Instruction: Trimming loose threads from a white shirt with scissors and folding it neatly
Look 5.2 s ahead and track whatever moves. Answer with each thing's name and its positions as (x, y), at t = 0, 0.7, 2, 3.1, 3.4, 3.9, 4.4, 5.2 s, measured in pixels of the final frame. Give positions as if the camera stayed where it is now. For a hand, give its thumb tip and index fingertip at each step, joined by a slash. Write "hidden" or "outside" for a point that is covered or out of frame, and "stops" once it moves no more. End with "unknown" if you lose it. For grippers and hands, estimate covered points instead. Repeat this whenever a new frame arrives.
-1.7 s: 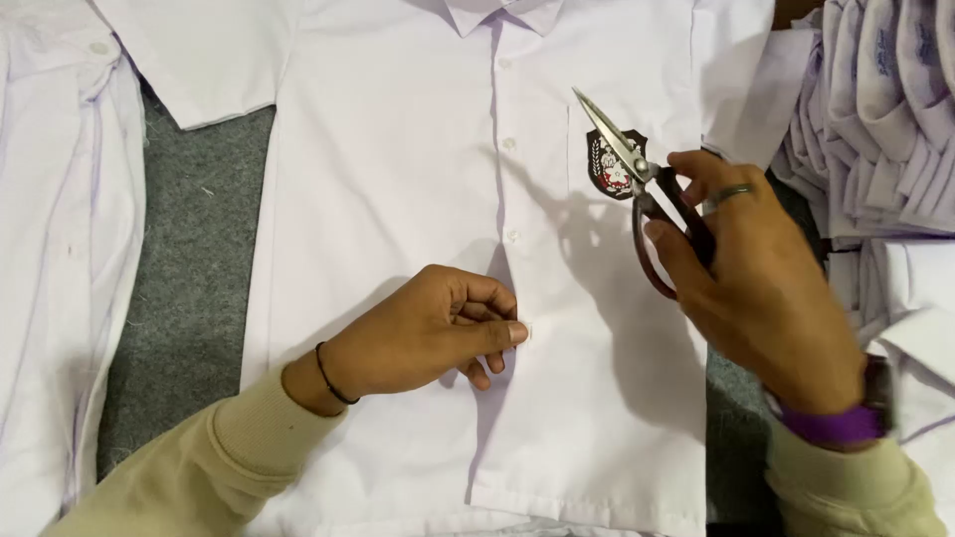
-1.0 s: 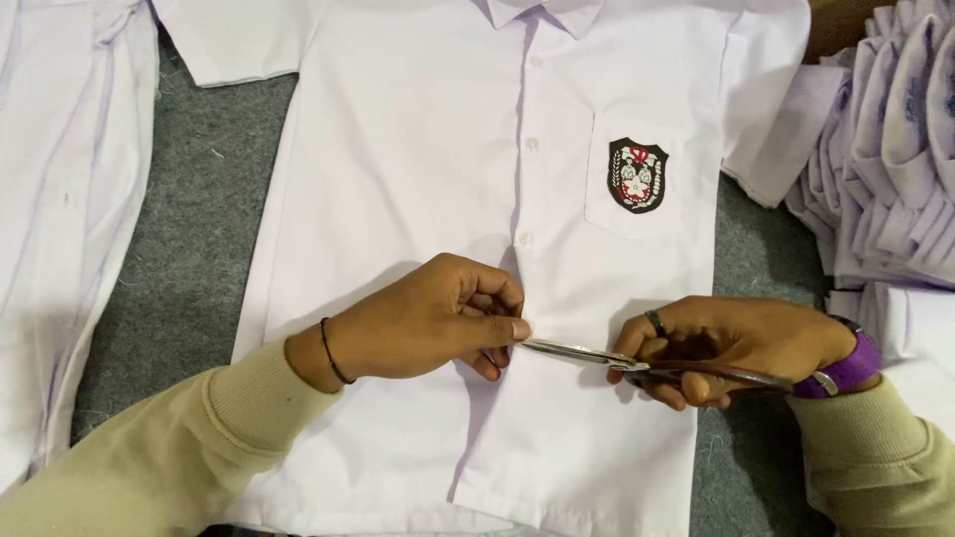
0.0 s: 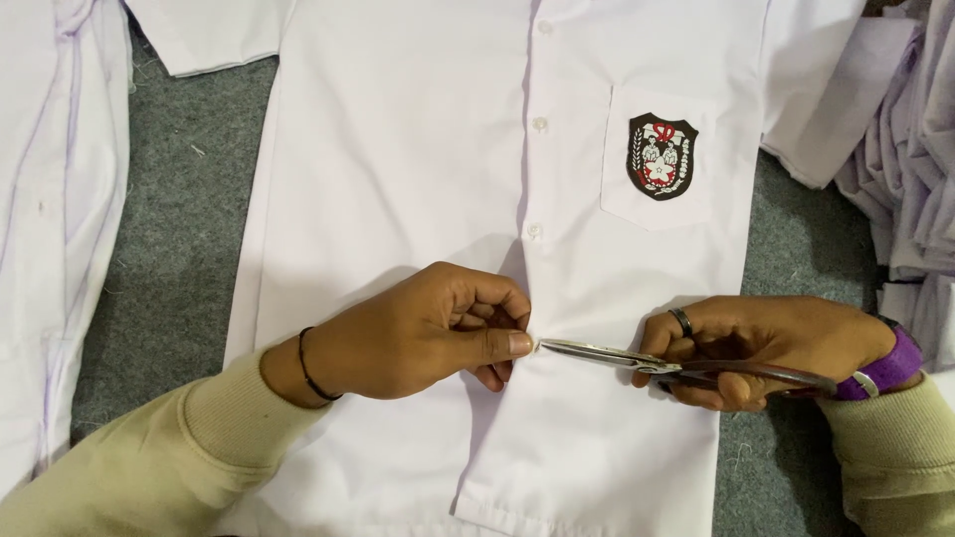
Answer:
scissors with dark red handles: (664, 367) (662, 371) (660, 371) (644, 382) (638, 383) (635, 383) (631, 388) (626, 394)
left hand: (527, 345)/(521, 357) (529, 345)/(522, 358) (534, 349)/(526, 354) (537, 366)/(506, 365) (539, 369)/(509, 361) (542, 374)/(506, 368) stops
right hand: (727, 397)/(637, 384) (722, 390)/(638, 388) (715, 388)/(633, 394) (696, 386)/(626, 422) (689, 387)/(623, 424) (682, 394)/(622, 427) (673, 404)/(612, 433) (665, 413)/(609, 445)

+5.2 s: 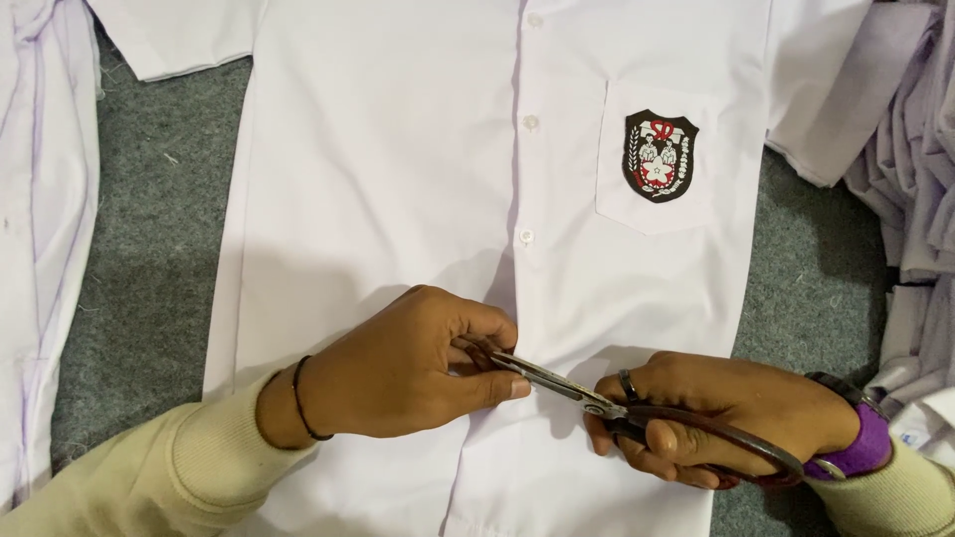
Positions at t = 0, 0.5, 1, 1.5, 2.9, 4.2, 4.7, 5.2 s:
scissors with dark red handles: (615, 412) (615, 414) (614, 414) (614, 414) (611, 420) (629, 361) (623, 361) (607, 355)
left hand: (526, 391)/(489, 385) (527, 393)/(484, 387) (527, 393)/(484, 389) (528, 394)/(488, 390) (527, 395)/(486, 395) (491, 355)/(506, 356) (480, 332)/(492, 335) (494, 325)/(499, 334)
right hand: (653, 438)/(598, 462) (636, 442)/(604, 466) (646, 449)/(605, 464) (646, 449)/(607, 464) (645, 457)/(600, 466) (643, 396)/(615, 335) (634, 390)/(613, 336) (615, 371)/(609, 321)

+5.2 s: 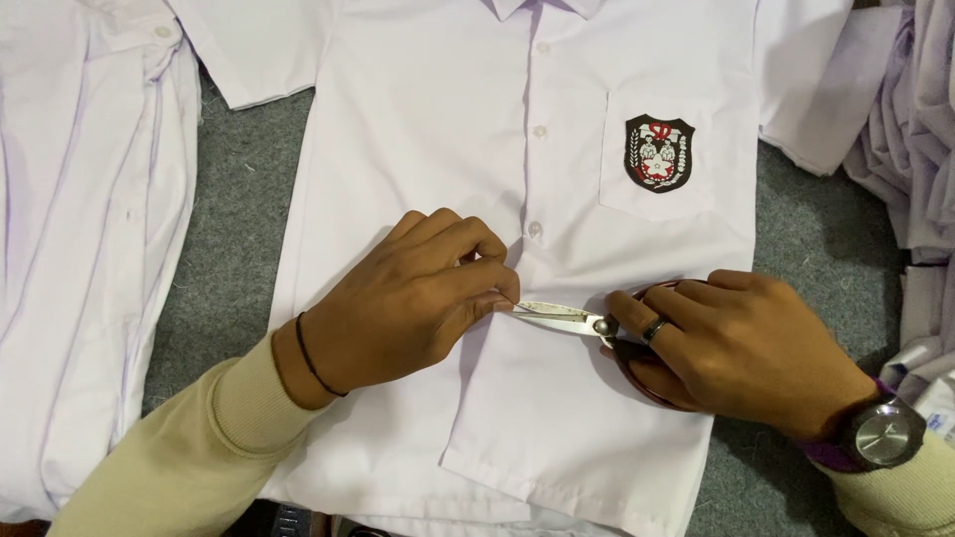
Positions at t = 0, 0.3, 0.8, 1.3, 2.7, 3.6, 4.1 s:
scissors with dark red handles: (610, 328) (594, 331) (580, 336) (578, 340) (573, 347) (586, 345) (594, 342)
left hand: (502, 291)/(507, 298) (492, 297)/(502, 312) (487, 312)/(500, 324) (479, 312)/(492, 331) (481, 319)/(497, 338) (389, 177)/(393, 187) (372, 183)/(381, 158)
right hand: (620, 344)/(611, 296) (601, 350)/(597, 300) (581, 350)/(583, 307) (572, 358)/(578, 307) (572, 364)/(575, 320) (573, 368)/(576, 314) (582, 360)/(586, 306)

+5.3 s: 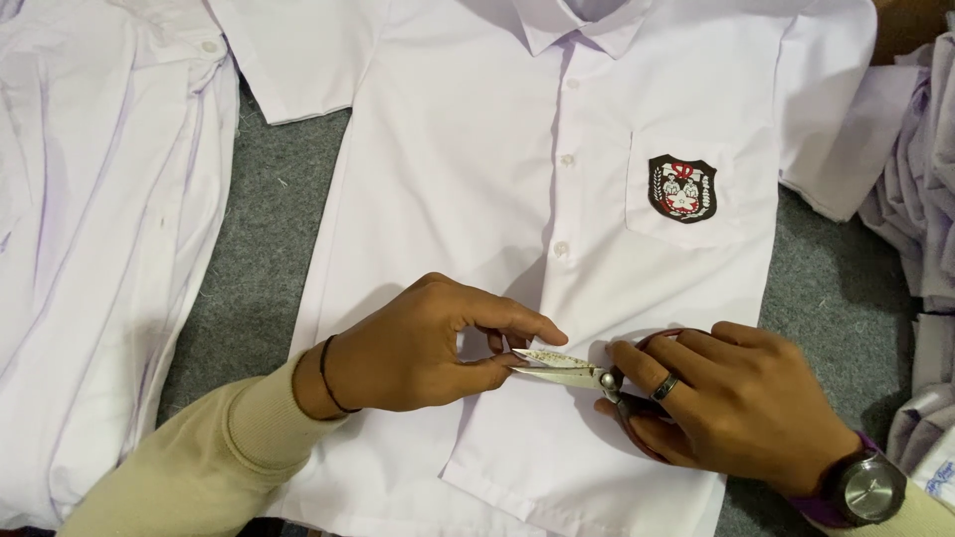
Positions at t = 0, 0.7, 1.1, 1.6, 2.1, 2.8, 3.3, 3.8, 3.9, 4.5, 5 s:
scissors with dark red handles: (615, 382) (609, 385) (644, 362) (635, 363) (623, 375) (624, 360) (611, 363) (599, 364) (598, 364) (625, 354) (676, 275)
left hand: (511, 367)/(559, 341) (506, 364)/(556, 344) (524, 369)/(553, 331) (519, 348)/(532, 336) (522, 320)/(520, 324) (522, 316)/(521, 324) (521, 322)/(519, 326) (526, 326)/(521, 334) (524, 328)/(521, 336) (450, 224)/(442, 232) (430, 186)/(404, 138)
right hand: (612, 395)/(611, 345) (610, 392)/(613, 349) (617, 377)/(642, 330) (616, 387)/(633, 335) (621, 393)/(614, 344) (620, 378)/(623, 330) (603, 377)/(613, 334) (593, 377)/(606, 329) (590, 376)/(607, 329) (611, 377)/(629, 330) (652, 303)/(690, 261)

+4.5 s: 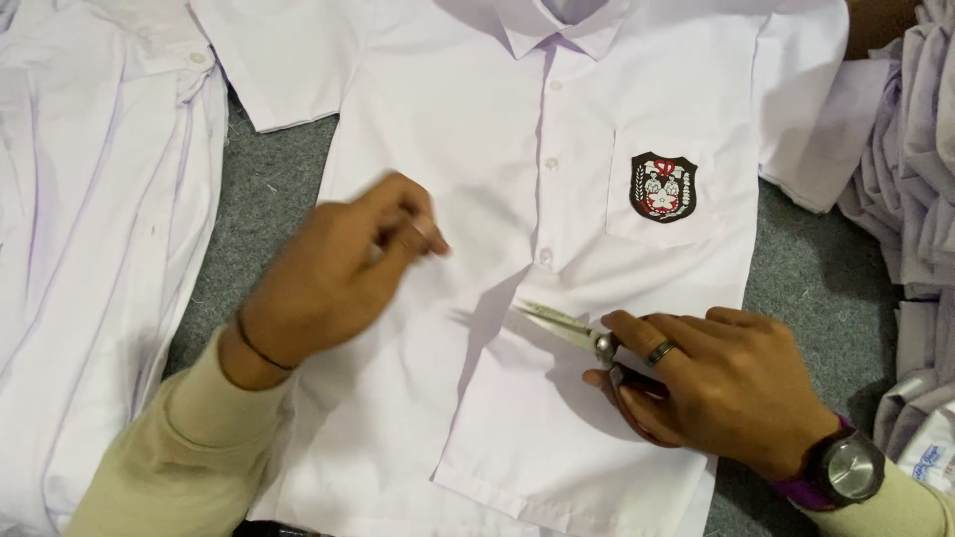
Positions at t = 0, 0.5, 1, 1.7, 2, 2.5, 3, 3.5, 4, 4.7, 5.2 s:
scissors with dark red handles: (610, 348) (658, 270) (632, 285) (640, 284) (640, 282) (640, 281) (632, 288) (630, 285) (647, 282) (805, 341) (807, 348)
left hand: (434, 225)/(427, 233) (413, 188)/(387, 142) (530, 337)/(538, 310) (472, 275)/(482, 271) (244, 111)/(240, 160) (221, 144)/(229, 140) (511, 333)/(514, 277) (506, 335)/(515, 287) (513, 387)/(524, 287) outside/(578, 483) outside
right hand: (597, 371)/(613, 324) (637, 298)/(672, 256) (619, 313)/(647, 273) (637, 316)/(650, 266) (638, 310)/(641, 292) (638, 312)/(647, 266) (630, 318)/(643, 274) (620, 315)/(642, 270) (638, 327)/(661, 273) (750, 421)/(804, 378) outside/(733, 516)

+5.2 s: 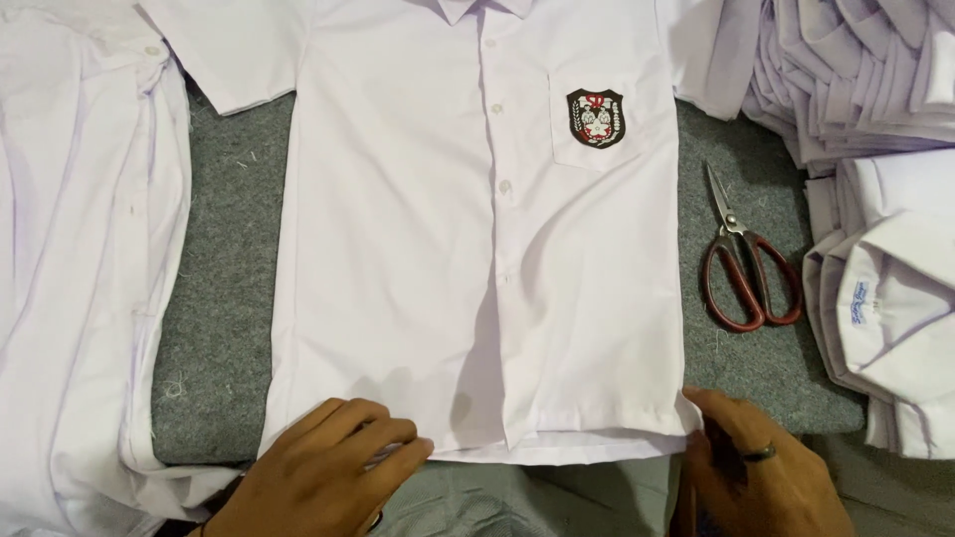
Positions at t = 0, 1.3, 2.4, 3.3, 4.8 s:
white shirt with pocket badge: (483, 197) (491, 201) (489, 212) (498, 208) (498, 214)
left hand: (372, 464)/(421, 446) (481, 240)/(484, 248) (463, 147)/(480, 132) (485, 263)/(482, 263) (497, 273)/(494, 268)
right hand: (697, 447)/(694, 388) (469, 315)/(536, 326) (488, 306)/(541, 313) (519, 291)/(532, 297) (536, 299)/(540, 299)

